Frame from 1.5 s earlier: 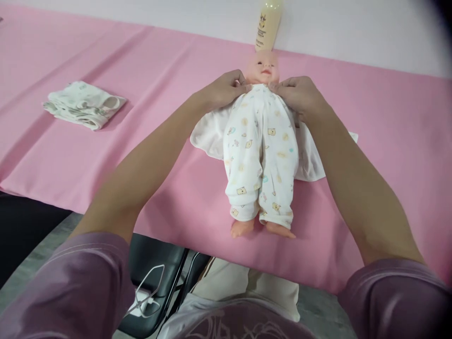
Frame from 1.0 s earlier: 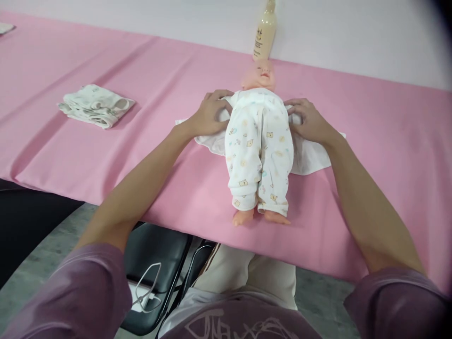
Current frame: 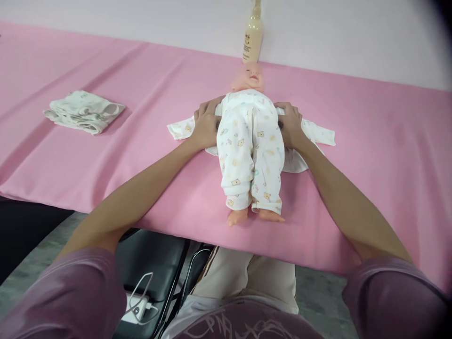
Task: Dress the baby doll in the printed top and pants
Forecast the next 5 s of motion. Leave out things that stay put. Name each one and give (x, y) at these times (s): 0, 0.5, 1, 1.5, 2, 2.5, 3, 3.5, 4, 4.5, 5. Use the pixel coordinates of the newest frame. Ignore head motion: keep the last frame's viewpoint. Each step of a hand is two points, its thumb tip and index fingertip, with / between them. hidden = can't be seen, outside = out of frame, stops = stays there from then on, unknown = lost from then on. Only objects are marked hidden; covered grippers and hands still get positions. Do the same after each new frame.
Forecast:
white printed baby pants: (251, 148) (251, 147) (252, 145) (251, 148) (254, 143) (257, 144) (257, 147) (256, 149) (256, 149) (267, 150) (260, 149)
left hand: (238, 131)/(233, 112) (239, 132)/(234, 110) (239, 126)/(232, 108) (236, 129)/(227, 103) (246, 125)/(230, 98) (246, 122)/(231, 101) (243, 114)/(232, 104) (236, 111)/(229, 105) (239, 117)/(230, 107) (244, 142)/(254, 128) (235, 204)/(239, 195)
right hand: (259, 124)/(263, 116) (258, 127)/(263, 116) (262, 120)/(264, 111) (269, 122)/(267, 115) (271, 118)/(272, 105) (271, 119)/(274, 107) (275, 116)/(274, 113) (276, 117)/(274, 114) (277, 115)/(277, 113) (272, 186)/(267, 176) (266, 200)/(258, 196)

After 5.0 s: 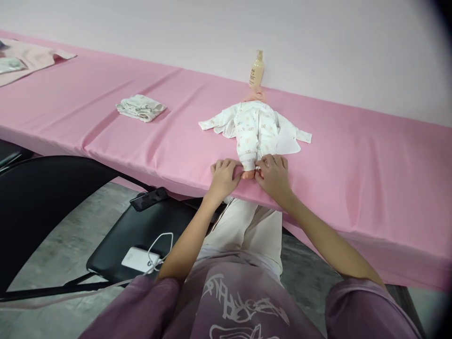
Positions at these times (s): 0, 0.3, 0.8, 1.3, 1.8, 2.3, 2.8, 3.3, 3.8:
white printed baby pants: (256, 134) (256, 134) (254, 137) (256, 135) (257, 135) (257, 136) (256, 139) (255, 141) (255, 145)
left hand: (238, 174)/(240, 168) (236, 171)/(240, 167) (233, 181)/(233, 175) (256, 175)/(259, 168) (255, 173)/(257, 173) (252, 174)/(258, 170) (241, 145)/(237, 141) (245, 109)/(241, 105) (248, 108)/(242, 108)
right hand: (259, 169)/(254, 167) (257, 169)/(253, 168) (259, 176)/(258, 176) (277, 178)/(273, 170) (272, 182)/(272, 174) (275, 179)/(276, 174) (286, 162)/(288, 160) (260, 106)/(269, 105) (260, 108)/(264, 109)

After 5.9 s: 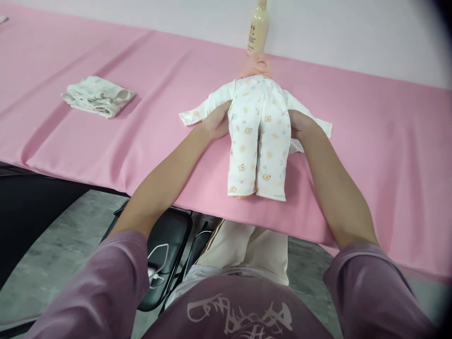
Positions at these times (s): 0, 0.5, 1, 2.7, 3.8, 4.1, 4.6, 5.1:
white printed baby pants: (259, 135) (259, 135) (258, 136) (260, 143) (265, 152) (264, 156) (262, 154) (266, 164)
white printed baby top: (292, 105) (292, 105) (295, 116) (297, 121) (300, 132) stops
left hand: (244, 99)/(248, 105) (250, 95)/(252, 109) (224, 137)/(226, 134) (229, 157)/(217, 161) (237, 203)/(234, 197) (227, 209)/(225, 206) (257, 203)/(258, 195) (257, 205)/(254, 202)
right hand: (263, 120)/(267, 116) (265, 119)/(268, 117) (285, 156)/(279, 146) (289, 151)/(294, 155) (258, 196)/(258, 195) (256, 198)/(257, 200) (278, 203)/(281, 196) (294, 212)/(296, 210)

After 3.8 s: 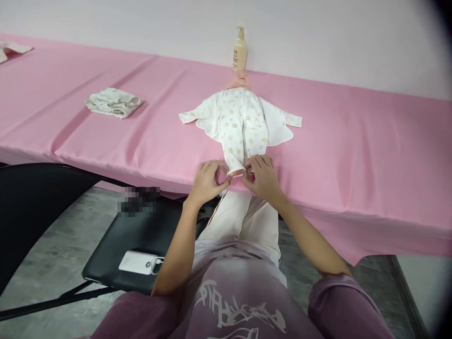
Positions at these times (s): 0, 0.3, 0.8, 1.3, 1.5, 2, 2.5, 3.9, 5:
white printed baby top: (274, 121) (274, 121) (274, 121) (274, 121) (274, 121) (269, 116) (268, 114) (240, 115) (239, 115)
left hand: (228, 178)/(226, 172) (221, 181)/(219, 177) (245, 177)/(244, 168) (243, 174)/(241, 171) (214, 137)/(205, 137) (202, 126)/(198, 130) (217, 102)/(203, 108) (238, 136)/(240, 133) (228, 131)/(218, 136)
right hand: (245, 172)/(245, 171) (243, 172)/(244, 173) (261, 175)/(264, 170) (273, 179)/(274, 176) (282, 155)/(283, 155) (268, 143)/(268, 141) (272, 138)/(272, 137) (239, 92)/(241, 90) (265, 125)/(272, 130)

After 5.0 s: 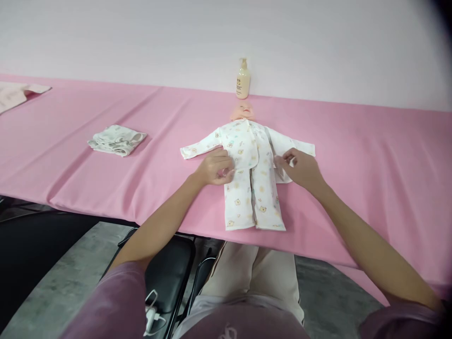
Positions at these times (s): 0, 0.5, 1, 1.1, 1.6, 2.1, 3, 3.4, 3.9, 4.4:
white printed baby top: (246, 145) (246, 151) (244, 154) (243, 153) (248, 146) stops
left hand: (235, 171)/(225, 174) (275, 138)/(279, 136) unknown
right hand: (276, 159)/(284, 163) (289, 168)/(303, 171) (289, 164)/(293, 161) (286, 164)/(294, 163) (255, 155)/(261, 160) (255, 146)/(262, 146) (255, 145)/(260, 139) (253, 144)/(256, 139) (247, 149)/(259, 140) (243, 149)/(252, 144)

